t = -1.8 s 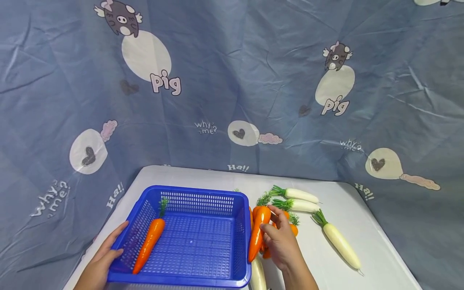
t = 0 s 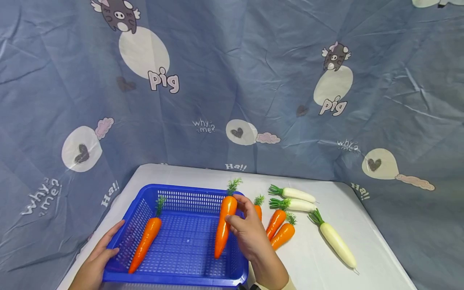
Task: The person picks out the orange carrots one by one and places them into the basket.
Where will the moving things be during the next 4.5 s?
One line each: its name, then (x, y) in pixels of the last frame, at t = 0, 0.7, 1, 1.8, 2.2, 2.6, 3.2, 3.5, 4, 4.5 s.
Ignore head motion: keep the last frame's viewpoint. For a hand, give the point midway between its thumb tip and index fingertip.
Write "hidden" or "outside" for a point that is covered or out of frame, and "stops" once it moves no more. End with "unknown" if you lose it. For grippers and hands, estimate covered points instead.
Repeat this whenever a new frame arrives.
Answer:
orange carrot: (225, 223) (213, 222) (206, 218) (197, 211) (190, 213) (183, 217) (172, 225) (170, 227) (170, 231) (169, 233)
right hand: (224, 206) (211, 204) (205, 201) (195, 195) (187, 198) (180, 201) (169, 209) (168, 212) (167, 217) (167, 218)

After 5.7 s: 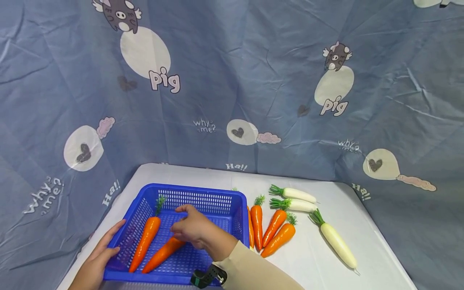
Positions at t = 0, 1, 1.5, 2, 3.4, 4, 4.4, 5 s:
right hand: (168, 221) (172, 219) (181, 220) (193, 219) (229, 219) (246, 219) (255, 222) (270, 226)

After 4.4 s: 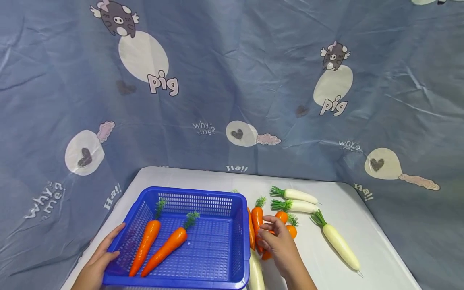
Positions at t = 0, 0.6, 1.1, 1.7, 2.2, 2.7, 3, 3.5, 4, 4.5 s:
orange carrot: (290, 233) (290, 233) (290, 233) (290, 233) (280, 240) (279, 239) (282, 239) (284, 239) (290, 237) (292, 237)
right hand: (255, 224) (271, 228) (280, 232) (287, 231) (285, 230) (282, 231) (281, 231) (281, 232) (285, 231) (289, 230)

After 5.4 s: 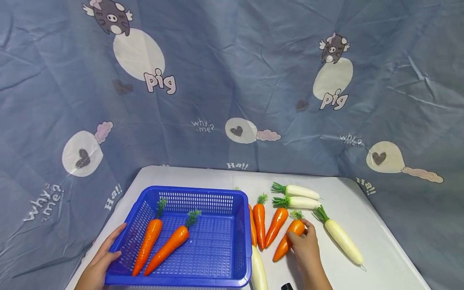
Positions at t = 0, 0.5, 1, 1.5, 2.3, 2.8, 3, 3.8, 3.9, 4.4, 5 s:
orange carrot: (289, 238) (289, 237) (285, 235) (278, 233) (261, 231) (245, 231) (240, 231) (227, 229) (226, 229) (216, 228) (209, 223)
right hand: (290, 226) (290, 224) (286, 222) (280, 218) (261, 214) (245, 212) (240, 212) (226, 208) (225, 209) (215, 207) (205, 204)

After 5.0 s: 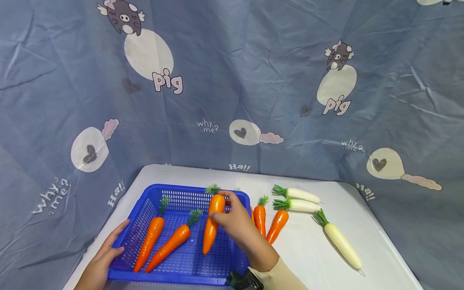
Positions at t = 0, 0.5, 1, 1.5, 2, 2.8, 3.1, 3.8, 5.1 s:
orange carrot: (213, 221) (205, 223) (205, 228) (206, 229) (203, 234) (195, 242) stops
right hand: (208, 203) (200, 208) (200, 212) (201, 214) (201, 217) (200, 217) (200, 217) (200, 219) (224, 215)

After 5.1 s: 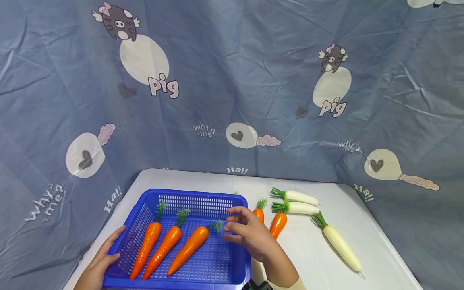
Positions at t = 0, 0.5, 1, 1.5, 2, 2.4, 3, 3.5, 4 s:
right hand: (222, 218) (232, 218) (244, 216) (254, 217) (262, 218) (269, 218) (273, 222) stops

